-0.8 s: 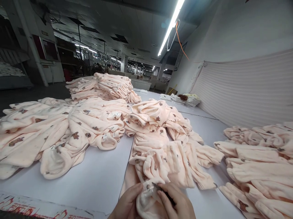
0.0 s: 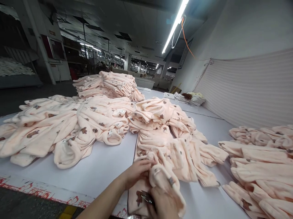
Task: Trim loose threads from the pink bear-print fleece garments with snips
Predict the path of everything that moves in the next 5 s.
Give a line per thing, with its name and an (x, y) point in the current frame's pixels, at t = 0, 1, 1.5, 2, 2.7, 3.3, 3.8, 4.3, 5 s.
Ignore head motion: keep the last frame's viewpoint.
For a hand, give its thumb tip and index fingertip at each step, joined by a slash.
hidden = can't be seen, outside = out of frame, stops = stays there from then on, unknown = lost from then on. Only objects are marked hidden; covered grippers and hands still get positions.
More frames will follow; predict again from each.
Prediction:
black thread snips: (147, 198) (155, 190) (158, 185) (160, 186) (165, 180) (165, 181) (177, 185) (156, 191) (176, 173)
pink bear-print fleece garment: (138, 196) (151, 180) (150, 180) (151, 179) (153, 185) (154, 186) (163, 188) (169, 173) hidden
pink bear-print fleece garment: hidden hidden hidden hidden hidden hidden hidden (144, 185) (155, 179)
left hand: (150, 165)/(153, 164) (141, 188)/(145, 185) (140, 189)/(145, 185) (144, 186)/(146, 180) (147, 173)/(155, 169) (147, 171)/(156, 166) (157, 161)/(165, 162) (133, 171)/(137, 180) (143, 178)/(144, 178)

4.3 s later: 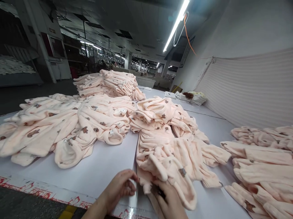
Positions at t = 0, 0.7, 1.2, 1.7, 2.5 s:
black thread snips: (158, 191) (179, 174) (168, 181) (155, 189) (164, 190)
pink bear-print fleece garment: (146, 186) (158, 179) (156, 179) (150, 183) (151, 185)
left hand: (136, 171)/(139, 180) (145, 179)/(146, 178) (141, 173)/(142, 178) (137, 190)/(135, 194) (142, 188)/(141, 186)
right hand: (156, 192)/(151, 186) (174, 170)/(173, 168) unknown

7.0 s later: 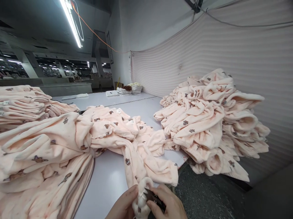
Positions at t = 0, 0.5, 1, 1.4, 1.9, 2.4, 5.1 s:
black thread snips: (156, 199) (158, 196) (179, 172) (171, 174) (160, 172) (159, 183) (155, 172)
pink bear-print fleece garment: (137, 176) (138, 175) (122, 166) (122, 166) (122, 166) (122, 166) hidden
pink bear-print fleece garment: (163, 170) (163, 170) (157, 167) (154, 169) (148, 171) (145, 173) hidden
left hand: (140, 186)/(147, 188) (143, 188)/(146, 194) unknown
right hand: (151, 200)/(146, 192) (154, 193)/(149, 192) (175, 174)/(171, 171) (165, 173)/(166, 170) (160, 172)/(160, 174) (155, 184)/(150, 175) (150, 169)/(150, 169)

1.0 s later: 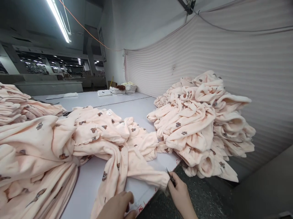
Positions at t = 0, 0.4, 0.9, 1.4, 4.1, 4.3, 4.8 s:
black thread snips: (171, 178) (163, 181) (151, 180) (149, 194) (145, 181) (138, 178) (130, 190)
pink bear-print fleece garment: (149, 173) (144, 176) (138, 180) (134, 182) hidden hidden hidden
pink bear-print fleece garment: hidden hidden hidden hidden (125, 179) (122, 182) (117, 188)
right hand: (168, 181)/(163, 177) (157, 181)/(157, 177) (151, 180)/(151, 182) (145, 196)/(140, 185) (140, 178)/(140, 177) (135, 177)/(138, 179) (127, 192)/(122, 189)

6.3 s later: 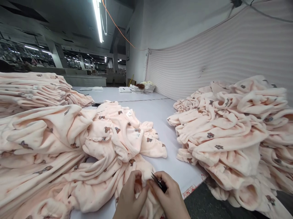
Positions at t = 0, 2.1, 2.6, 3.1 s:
black thread snips: (159, 182) (154, 190) (154, 187) (165, 156)
pink bear-print fleece garment: (144, 179) (142, 189) (142, 187) hidden
pink bear-print fleece garment: (153, 146) (153, 146) (153, 146) (153, 158)
left hand: (147, 186)/(144, 177) (137, 192)/(143, 188) (139, 189)/(141, 192) unknown
right hand: (155, 180)/(154, 182) (149, 189)/(148, 187) (152, 183)/(149, 180) (160, 154)/(162, 162)

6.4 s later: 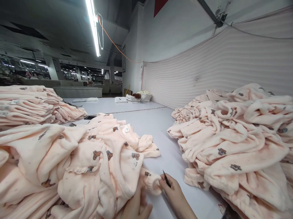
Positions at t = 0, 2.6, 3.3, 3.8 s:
black thread snips: (167, 179) (163, 174) (161, 183) (163, 181)
pink bear-print fleece garment: (150, 181) (149, 175) (148, 182) (149, 180)
right hand: (159, 178)/(159, 184) (159, 174)/(158, 174) (159, 186)/(156, 180) (159, 181)/(157, 177)

